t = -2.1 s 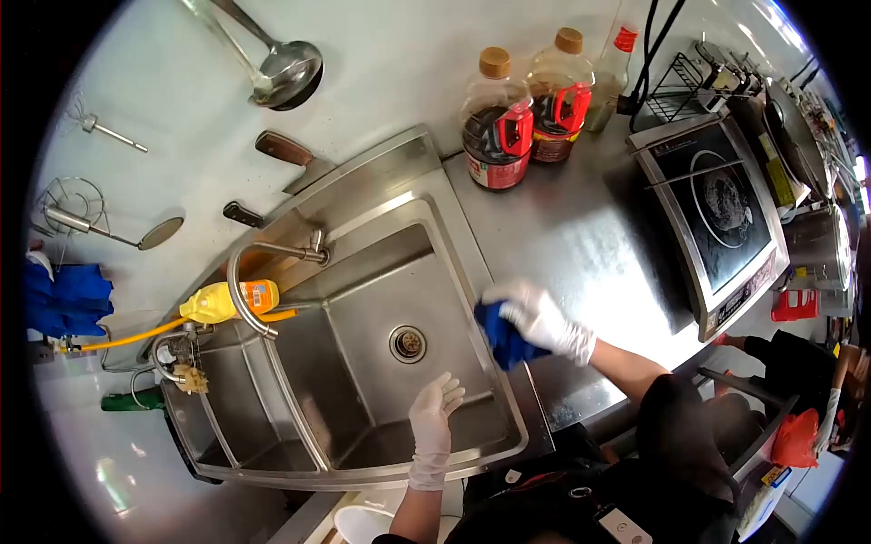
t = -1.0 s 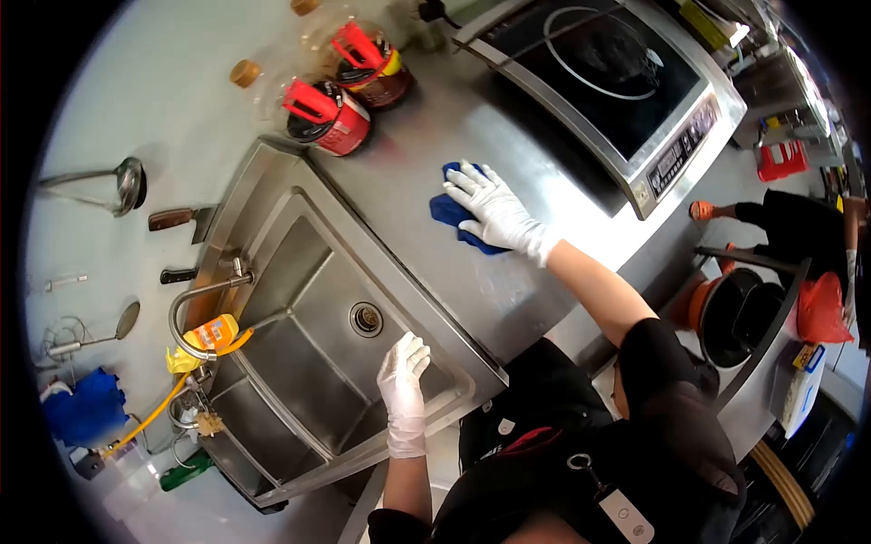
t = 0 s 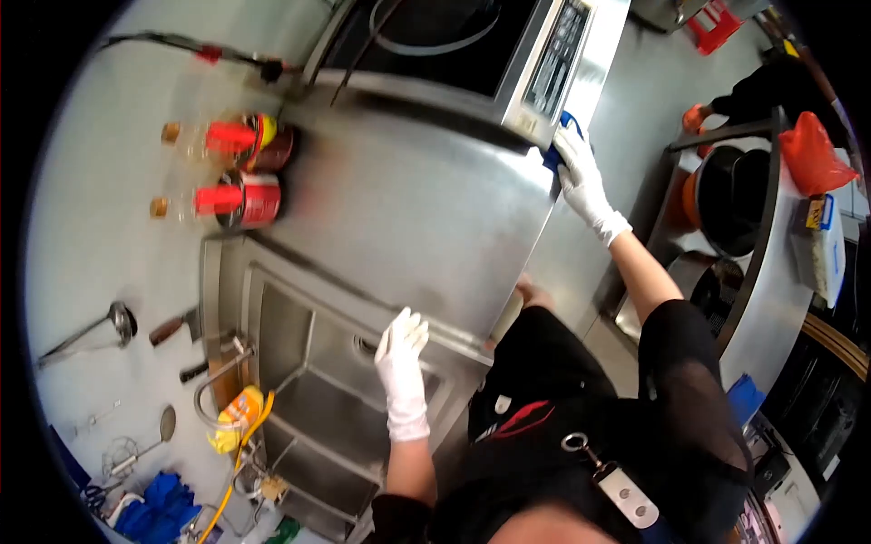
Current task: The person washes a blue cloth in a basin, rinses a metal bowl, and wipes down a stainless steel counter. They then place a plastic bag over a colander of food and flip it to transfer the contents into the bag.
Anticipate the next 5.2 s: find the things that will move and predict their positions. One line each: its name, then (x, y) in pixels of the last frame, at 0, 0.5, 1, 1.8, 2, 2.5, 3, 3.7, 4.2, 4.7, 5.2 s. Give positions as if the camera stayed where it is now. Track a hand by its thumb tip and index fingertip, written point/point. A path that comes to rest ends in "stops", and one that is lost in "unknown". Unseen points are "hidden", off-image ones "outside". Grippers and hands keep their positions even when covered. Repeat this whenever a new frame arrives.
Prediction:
blue cloth: (561, 144) (470, 368) (385, 380) (294, 329) (369, 376) (389, 483) (376, 490) (286, 466) (368, 516) (328, 515) (313, 512)
left hand: (395, 326)/(406, 312) (371, 441)/(380, 427) (369, 475)/(375, 465) (339, 459)/(345, 447) (344, 473)/(350, 461) (371, 508)/(373, 498) (379, 521)/(380, 513) (370, 522)/(371, 513) (396, 529)/(397, 521) (381, 540)/(383, 532) (370, 536)/(373, 533)
right hand: (568, 168)/(554, 136) (482, 370)/(464, 353) (394, 388)/(363, 376) (312, 331)/(290, 340) (393, 382)/(361, 384) (397, 484)/(379, 482) (385, 491)/(374, 488) (287, 465)/(280, 466) (383, 523)/(381, 525) (324, 512)/(322, 513) (311, 509)/(308, 513)

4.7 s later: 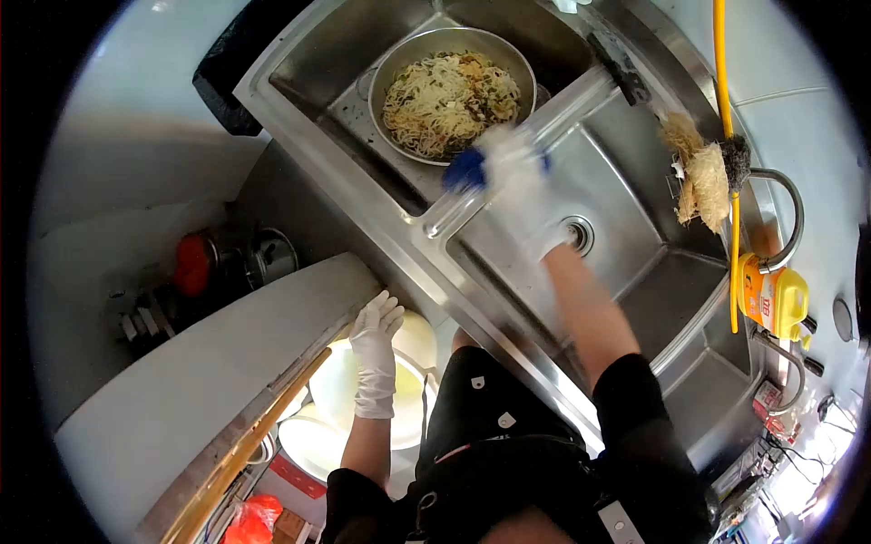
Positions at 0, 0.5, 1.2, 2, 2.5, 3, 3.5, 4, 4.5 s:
blue cloth: (479, 167) (509, 128) outside (265, 107) (248, 99) (333, 198) (569, 255) (679, 368) (718, 400)
left hand: (371, 303)/(382, 294) (368, 259)/(363, 250) (349, 165)/(294, 170) (345, 166)/(288, 170) (339, 169)/(294, 170) (321, 244)/(318, 240) (416, 279)/(397, 257) (691, 362)/(681, 363) (724, 392)/(721, 386)
right hand: (494, 162)/(491, 150) (525, 134)/(510, 107) (318, 1)/outside (278, 102)/(267, 110) (245, 104)/(228, 102) (350, 198)/(316, 198) (558, 279)/(538, 270) (700, 363)/(693, 342) (750, 387)/(756, 378)

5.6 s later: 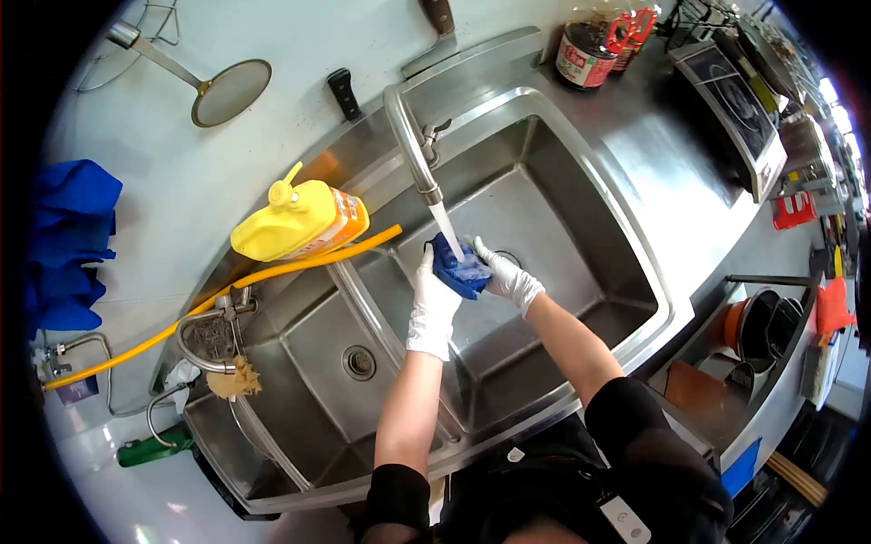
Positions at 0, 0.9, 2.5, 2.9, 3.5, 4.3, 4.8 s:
blue cloth: (459, 267) hidden (459, 283) (452, 280) (480, 261) (475, 201) (458, 252)
left hand: (427, 244)/(449, 237) (454, 267)/(471, 266) (409, 271)/(433, 272) (436, 268)/(443, 261) (460, 258)/(467, 263) (460, 204)/(484, 210) (455, 253)/(472, 245)
right hand: (472, 240)/(458, 249) (452, 275)/(461, 272) (484, 237)/(492, 240) (463, 262)/(461, 254) (478, 260)/(475, 256) (466, 194)/(457, 200) (458, 133)/(446, 118)

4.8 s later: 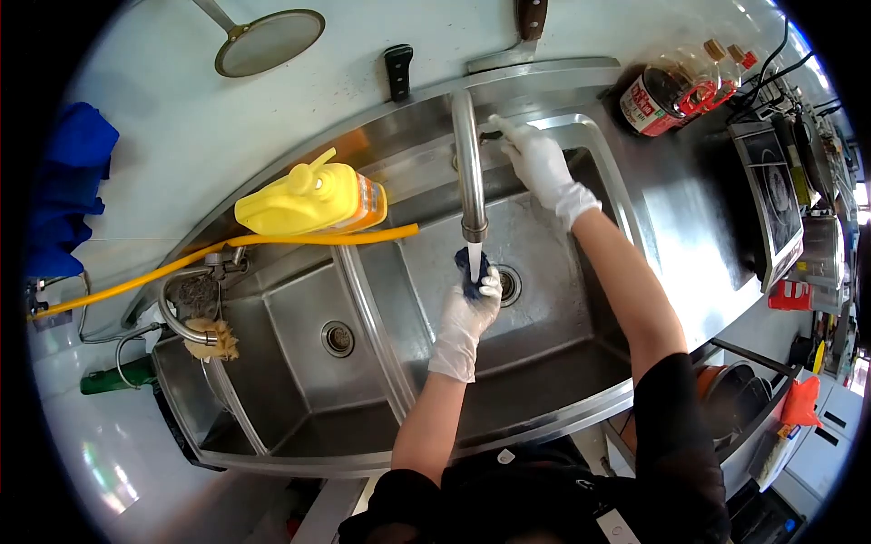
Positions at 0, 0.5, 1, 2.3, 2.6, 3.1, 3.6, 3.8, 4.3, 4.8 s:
blue cloth: (472, 269) (492, 285) (563, 299) (568, 347) (551, 344) (571, 296) (511, 341) (550, 435) outside outside
left hand: (468, 269)/(488, 267) (482, 291)/(508, 291) (533, 299)/(574, 305) (571, 359)/(557, 350) (551, 357)/(539, 346) (567, 313)/(545, 299) (471, 310)/(494, 309) (565, 412)/(576, 402) outside/(692, 542) outside
right hand: (508, 149)/(501, 130) (474, 131)/(465, 124) (596, 278)/(546, 267) (575, 298)/(559, 311) (569, 302)/(558, 312) (578, 278)/(568, 276) (562, 387)/(560, 379) (580, 448)/(604, 414) outside outside

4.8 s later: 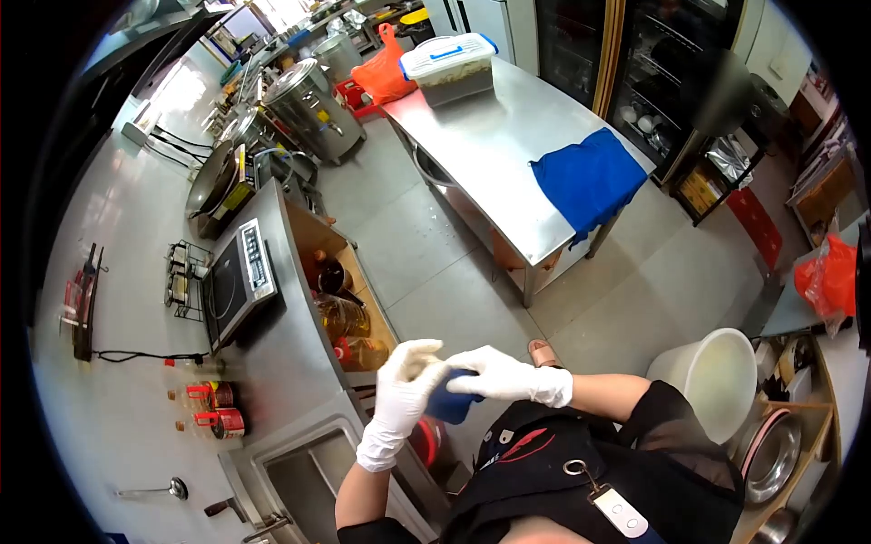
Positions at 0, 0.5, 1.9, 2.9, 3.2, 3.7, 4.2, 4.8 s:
blue cloth: (450, 394) (536, 253) (526, 188) hidden hidden hidden hidden hidden
left hand: (446, 371)/(436, 349) (501, 282)/(494, 279) (487, 183)/(470, 171) outside outside outside outside outside
right hand: (452, 388)/(442, 376) (563, 220)/(559, 224) (536, 174)/(532, 155) (371, 522)/(370, 520) (360, 522)/(360, 520) outside outside outside

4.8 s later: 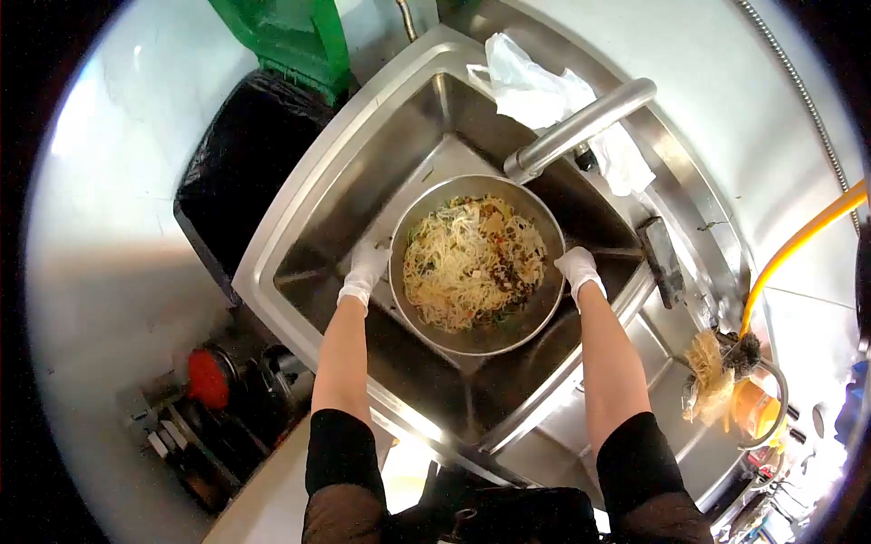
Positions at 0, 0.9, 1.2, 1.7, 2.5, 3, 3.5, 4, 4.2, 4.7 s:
metal colander of noodle scraps: (476, 265) (497, 266) (498, 268) (494, 265) (492, 265) (475, 257) (465, 257) (461, 264) stops
white plastic bag: (565, 109) (565, 109) (565, 109) (565, 109) (565, 109) (565, 109) (565, 109) (750, 127) (693, 359) (690, 521)
left hand: (389, 250)/(377, 236) (379, 276)/(373, 286) (380, 275)/(374, 286) (375, 272)/(368, 284) (380, 273)/(373, 283) (380, 253)/(368, 264) (383, 251)/(368, 260) (600, 280)/(599, 253) (689, 437)/(698, 395) outside/(694, 538)
right hand: (561, 262)/(567, 261) (588, 240)/(588, 235) (583, 239)/(585, 229) (581, 237)/(585, 229) (598, 244)/(596, 237) (576, 243)/(577, 241) (588, 212)/(604, 209) (761, 335)/(762, 330) (674, 487)/(675, 485) (660, 543)/(662, 535)

